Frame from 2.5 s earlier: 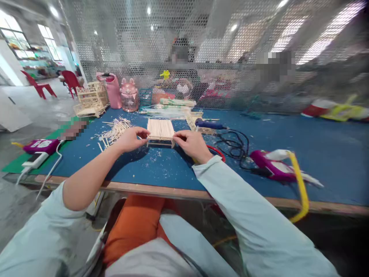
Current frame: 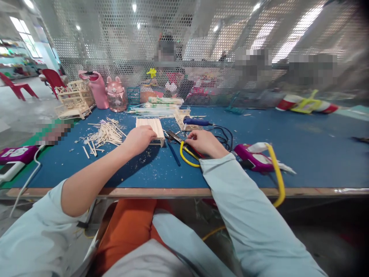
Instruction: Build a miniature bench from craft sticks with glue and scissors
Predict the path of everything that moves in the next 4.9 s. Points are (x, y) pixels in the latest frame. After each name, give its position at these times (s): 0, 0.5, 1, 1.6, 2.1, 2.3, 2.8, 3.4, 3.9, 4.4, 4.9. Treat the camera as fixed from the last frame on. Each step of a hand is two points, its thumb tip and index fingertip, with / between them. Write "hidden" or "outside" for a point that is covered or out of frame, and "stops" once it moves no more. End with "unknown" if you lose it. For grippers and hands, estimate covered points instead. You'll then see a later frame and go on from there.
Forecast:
scissors with yellow and red handles: (184, 148) (184, 148) (184, 147) (184, 145) (182, 145) (180, 144) (177, 144) (177, 142) (190, 147) stops
thin wooden stick: (159, 138) (160, 139) (159, 138) (169, 126) (168, 125) (167, 124) (166, 125) (166, 128) (154, 131) (122, 117) (133, 124)
left hand: (155, 137)/(155, 140) (153, 137)/(154, 140) (155, 135)/(154, 139) (160, 130)/(166, 129) (158, 127)/(165, 126) (157, 127)/(164, 126) (156, 128)/(163, 129) (154, 129)/(163, 130) (149, 131)/(155, 131) (127, 119)/(124, 125) (136, 128)/(131, 134)
right hand: (187, 140)/(188, 142) (174, 141)/(164, 141) (189, 153)/(186, 143) (175, 143)/(171, 142) (173, 143)/(168, 141) (172, 143)/(167, 140) (171, 145)/(165, 139) (170, 140)/(168, 143) (196, 151)/(191, 144) (190, 126)/(192, 120) (192, 122)/(198, 121)

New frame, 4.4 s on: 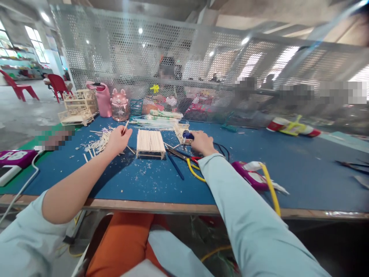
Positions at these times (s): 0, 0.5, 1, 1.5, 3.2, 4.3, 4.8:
blue hot glue gun: (190, 136) (196, 136) (165, 144) (160, 145) (176, 143) (199, 136) (189, 133)
thin wooden stick: (126, 127) (135, 135) (136, 137) (136, 136) (136, 136) (135, 134) (145, 135)
left hand: (130, 129)/(127, 135) (138, 139)/(133, 144) (138, 141)/(137, 145) (138, 141)/(136, 146) (139, 141)/(135, 146) (133, 135)/(135, 140) (142, 140)/(148, 135)
right hand: (189, 140)/(190, 135) (191, 137)/(196, 136) (166, 149)/(165, 148) (161, 150)/(159, 144) (176, 148)/(172, 144) (197, 140)/(194, 139) (187, 133)/(190, 130)

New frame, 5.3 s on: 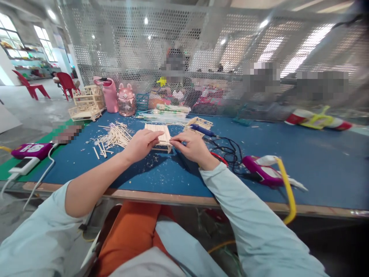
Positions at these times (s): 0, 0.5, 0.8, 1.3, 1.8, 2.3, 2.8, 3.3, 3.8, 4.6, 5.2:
left hand: (158, 141)/(164, 134) (141, 133)/(142, 130) (145, 137)/(145, 134) (146, 139)/(146, 135) (147, 141)/(147, 135) (143, 138)/(144, 130) (150, 133)/(148, 128) (151, 133)/(147, 128) (151, 134)/(149, 127) (150, 134)/(150, 129) (149, 134)/(145, 120)
right hand: (170, 141)/(169, 143) (173, 140)/(171, 143) (172, 141)/(171, 145) (171, 142)/(169, 145) (172, 142)/(169, 144) (178, 144)/(174, 137) (173, 139)/(174, 131) (174, 136)/(175, 131) (175, 137)/(176, 129) (175, 136)/(175, 129) (173, 139)/(173, 129)

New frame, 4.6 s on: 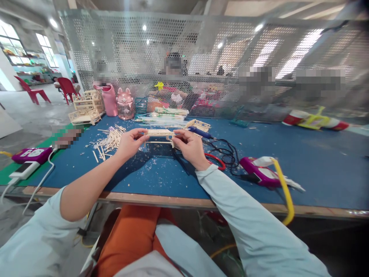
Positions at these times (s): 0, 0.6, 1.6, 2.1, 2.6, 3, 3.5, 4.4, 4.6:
slatted craft-stick bench: (160, 135) (157, 133) (155, 139) (150, 136) (155, 142) (162, 154) (157, 141) (158, 143) (158, 143)
left hand: (148, 137)/(148, 132) (147, 138)/(143, 124) (147, 143)/(140, 133) (137, 130)/(135, 128) (139, 133)/(140, 128) (143, 133)/(144, 133) (142, 132)/(143, 138) (134, 133)/(137, 135) (127, 136)/(131, 135)
right hand: (173, 139)/(172, 132) (170, 142)/(170, 132) (167, 140)/(170, 141) (181, 161)/(184, 158) (173, 127)/(173, 132) (165, 142)/(167, 141) (169, 143)/(169, 141) (183, 152)/(186, 152) (180, 143)/(181, 146)

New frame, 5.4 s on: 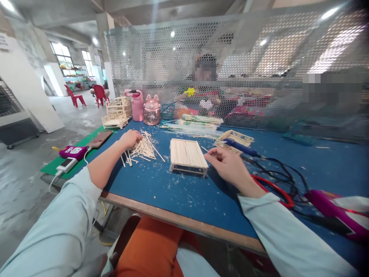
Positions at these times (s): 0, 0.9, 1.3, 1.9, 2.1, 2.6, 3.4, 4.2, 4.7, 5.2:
scissors with yellow and red handles: (268, 190) (268, 190) (268, 190) (268, 190) (268, 190) (268, 190) (268, 190) (268, 190) (242, 179) (234, 180)
thin wooden stick: hidden (146, 130) (188, 160) (189, 165) (188, 165) (190, 164) (187, 165) (195, 163) (194, 154) (195, 154)
left hand: (136, 140)/(142, 140) (137, 133)/(139, 134) (174, 161)/(176, 162) (176, 164)/(176, 164) (176, 163)/(175, 164) (177, 166)/(177, 164) (172, 163)/(169, 164) (189, 165)/(188, 155) (195, 154)/(198, 159) (201, 157)/(203, 157)
right hand: (205, 155)/(207, 158) (208, 155)/(209, 158) (214, 152)/(208, 155) (209, 172)/(206, 167) (204, 170)/(205, 168) (209, 165)/(205, 162) (204, 167)/(201, 168) (205, 164)/(202, 166) (245, 186)/(244, 180) unknown

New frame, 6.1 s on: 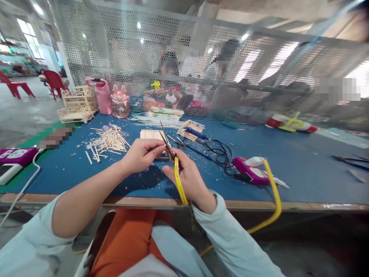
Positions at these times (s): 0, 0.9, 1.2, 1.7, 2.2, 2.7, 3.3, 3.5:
scissors with yellow and red handles: (175, 162) (173, 159) (178, 152) (187, 149) (183, 147) (183, 153) (174, 161) (174, 161)
thin wooden stick: (164, 145) (162, 141) (152, 141) (165, 150) (168, 152) (159, 139) (162, 148) (162, 148)
left hand: (165, 148)/(168, 154) (162, 141)/(163, 147) (152, 127)/(151, 132) (160, 134)/(157, 138) (167, 157)/(172, 153) (161, 137)/(166, 143) (165, 148)/(168, 154) (166, 149)/(168, 156)
right hand: (162, 165)/(164, 151) (165, 160)/(162, 156) (164, 152)/(166, 146) (171, 149)/(176, 143) (169, 154)/(175, 143) (169, 153)/(173, 148) (159, 168)/(167, 149) (159, 168)/(166, 149)

